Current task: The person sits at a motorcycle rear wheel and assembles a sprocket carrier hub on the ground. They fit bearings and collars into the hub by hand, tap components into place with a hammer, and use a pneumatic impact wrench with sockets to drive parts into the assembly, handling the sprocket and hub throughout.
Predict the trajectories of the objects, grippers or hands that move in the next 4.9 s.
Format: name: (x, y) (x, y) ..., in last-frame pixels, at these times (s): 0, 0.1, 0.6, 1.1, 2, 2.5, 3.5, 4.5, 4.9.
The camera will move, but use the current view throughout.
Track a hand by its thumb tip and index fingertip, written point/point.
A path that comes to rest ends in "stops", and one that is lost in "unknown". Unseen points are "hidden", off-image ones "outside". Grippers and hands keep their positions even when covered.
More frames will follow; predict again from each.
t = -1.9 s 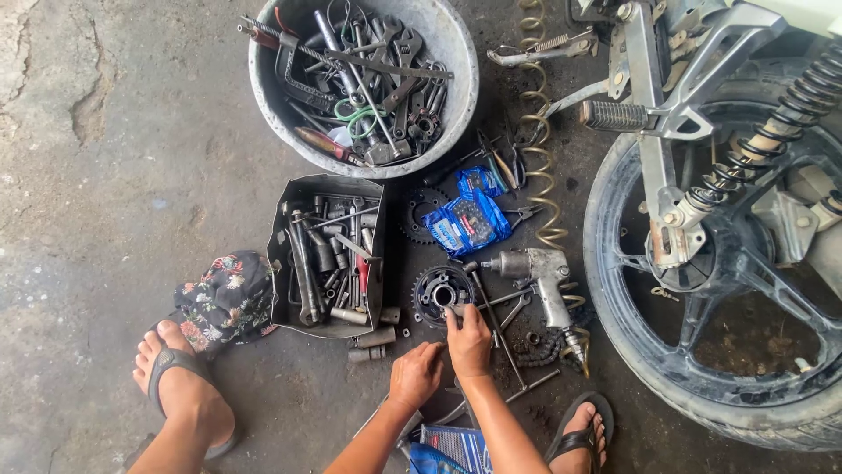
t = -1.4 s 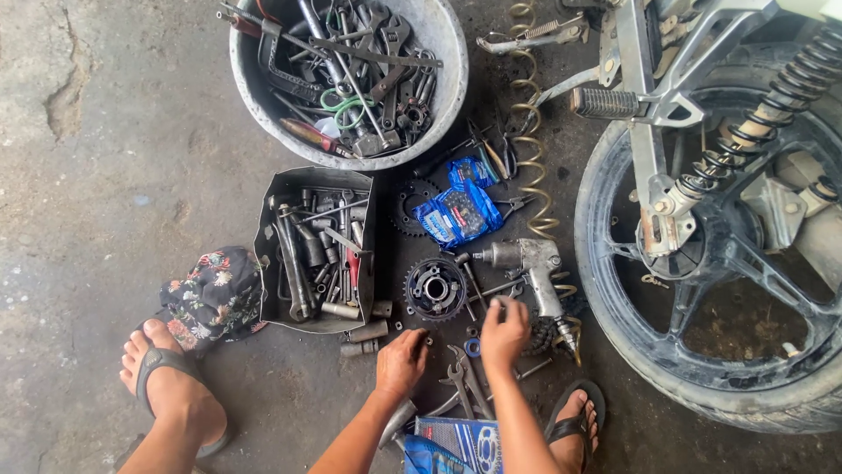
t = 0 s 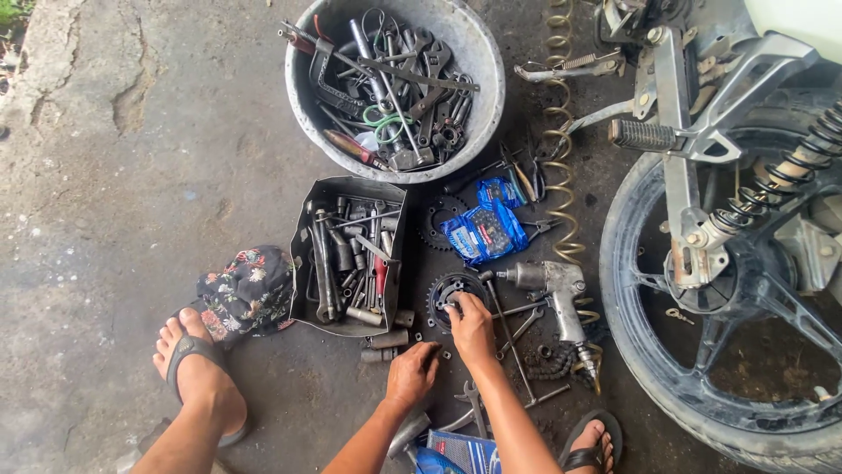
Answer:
left hand: (436, 358)/(438, 346) (437, 359)/(438, 346) (437, 359)/(438, 348) (435, 361)/(436, 348) (445, 285)/(447, 274) (458, 302)/(452, 277) (437, 282)/(422, 267) (427, 279)/(412, 265) (435, 290)/(419, 271)
right hand: (449, 305)/(453, 295) (445, 304)/(450, 297) (440, 303)/(448, 299) (431, 307)/(442, 295) (486, 343)/(488, 343) (510, 312)/(508, 315) (492, 284)/(494, 286) (465, 261)/(479, 263) (476, 267)/(479, 268)

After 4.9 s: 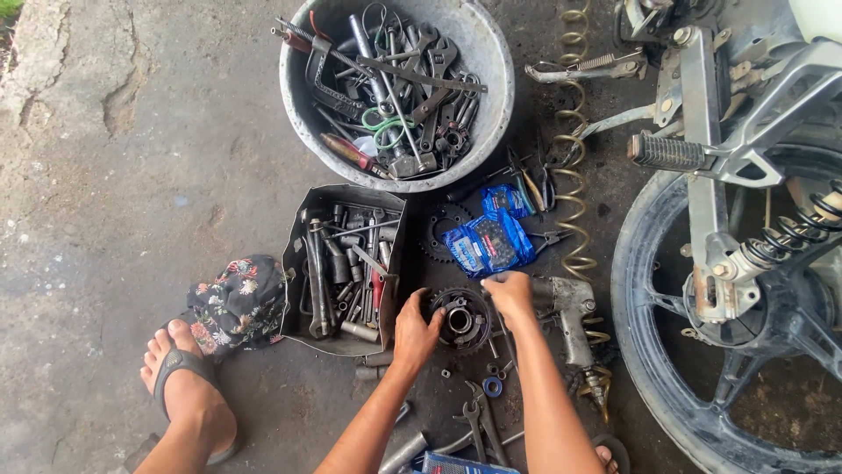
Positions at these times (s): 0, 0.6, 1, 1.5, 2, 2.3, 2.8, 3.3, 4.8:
black sprocket with carrier hub: (459, 320) (457, 322) (458, 322) (459, 319) (455, 295) (457, 285) (446, 280) (433, 271) (442, 283)
left hand: (442, 309)/(425, 288) (441, 309)/(427, 294) (440, 309)/(424, 292) (477, 358)/(473, 302) (463, 328)/(460, 273) (456, 308)/(450, 257) (449, 299)/(443, 254) (445, 291)/(436, 251) (435, 273)/(438, 260)
right hand: (485, 284)/(488, 284) (468, 299)/(467, 301) (468, 300)/(472, 298) (491, 310)/(479, 324) (495, 284)/(476, 304) (470, 297)/(468, 297) (450, 314)/(447, 309) (448, 274)/(448, 270) (458, 281)/(451, 281)

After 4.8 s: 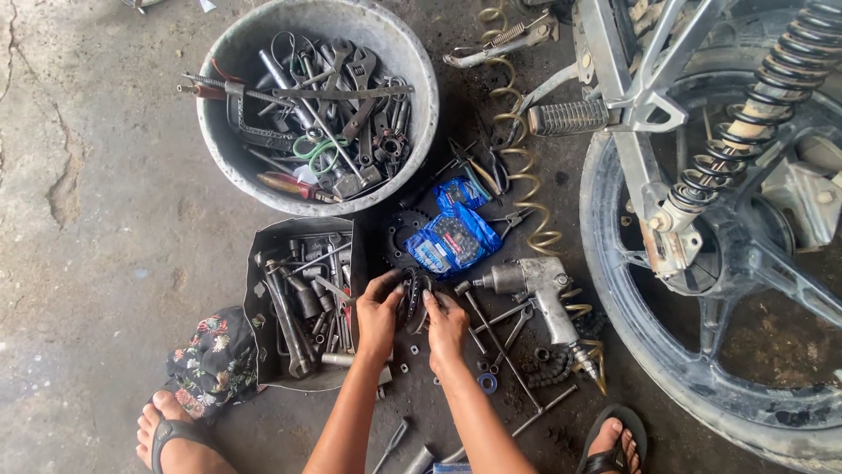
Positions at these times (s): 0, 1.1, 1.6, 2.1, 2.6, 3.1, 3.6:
left hand: (402, 291)/(403, 276) (401, 289)/(386, 264) (402, 290)/(388, 269) (401, 288)/(384, 264) (394, 288)/(378, 274) (391, 301)/(390, 292) (397, 287)/(391, 274)
right hand: (427, 293)/(422, 293) (429, 293)/(422, 291) (427, 295)/(421, 296) (427, 296)/(422, 295) (415, 296)/(410, 296) (419, 293)/(416, 307) (405, 349)/(423, 331)

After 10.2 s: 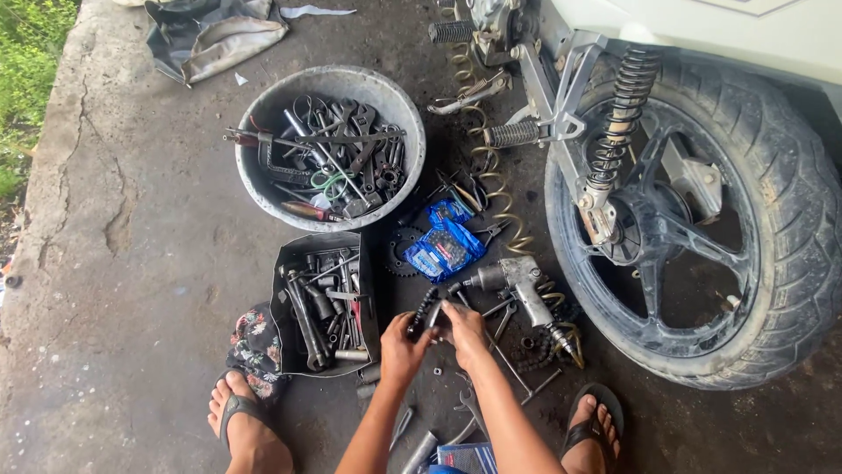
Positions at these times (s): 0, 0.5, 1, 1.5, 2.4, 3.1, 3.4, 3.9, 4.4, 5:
black sprocket with carrier hub: (429, 316) (424, 307) (420, 304) (424, 304) (428, 304) (431, 304) (439, 304) stops
left hand: (434, 331)/(417, 313) (423, 311)/(408, 301) (415, 315)/(405, 301) (420, 317)/(408, 300) (415, 305)/(416, 295) (417, 301)/(419, 297) (429, 304)/(428, 294) (431, 296)/(427, 287) (434, 295)/(428, 284) (433, 302)/(433, 281)
right hand: (445, 306)/(441, 311) (431, 376)/(436, 361) (428, 313)/(427, 309) (426, 309)/(430, 306) (431, 314)/(438, 307) (435, 312)/(442, 307) (443, 313)/(450, 306) stops

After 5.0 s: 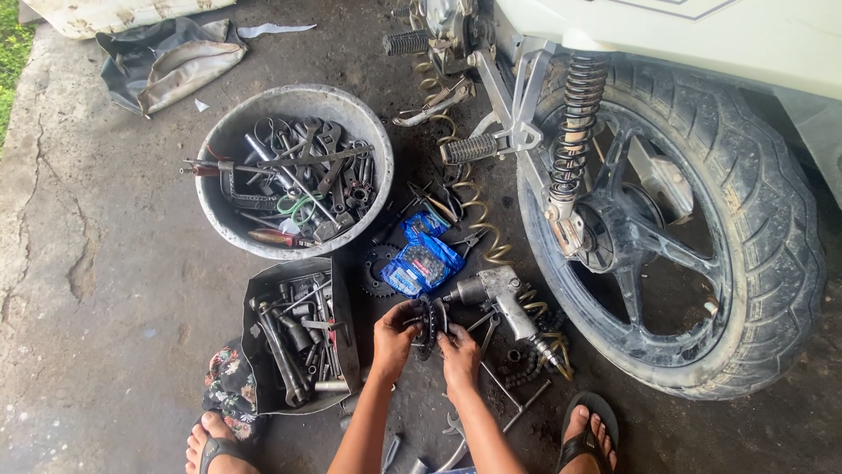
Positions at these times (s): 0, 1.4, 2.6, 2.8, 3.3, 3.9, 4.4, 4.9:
black sprocket with carrier hub: (430, 325) (416, 315) (414, 321) (414, 320) (416, 320) (421, 324) (438, 323) (439, 325)
left hand: (421, 326)/(421, 303) (407, 317)/(399, 310) (401, 326)/(399, 317) (403, 327)/(400, 319) (407, 330)/(403, 321) (406, 321)/(411, 319) (427, 322)/(427, 321) (432, 321)/(424, 310)
right hand: (439, 335)/(441, 327) (410, 379)/(415, 364) (435, 340)/(434, 337) (421, 326)/(420, 323) (416, 328)/(419, 327) (423, 331)/(433, 325) (446, 331)/(449, 323) (451, 333)/(452, 325)

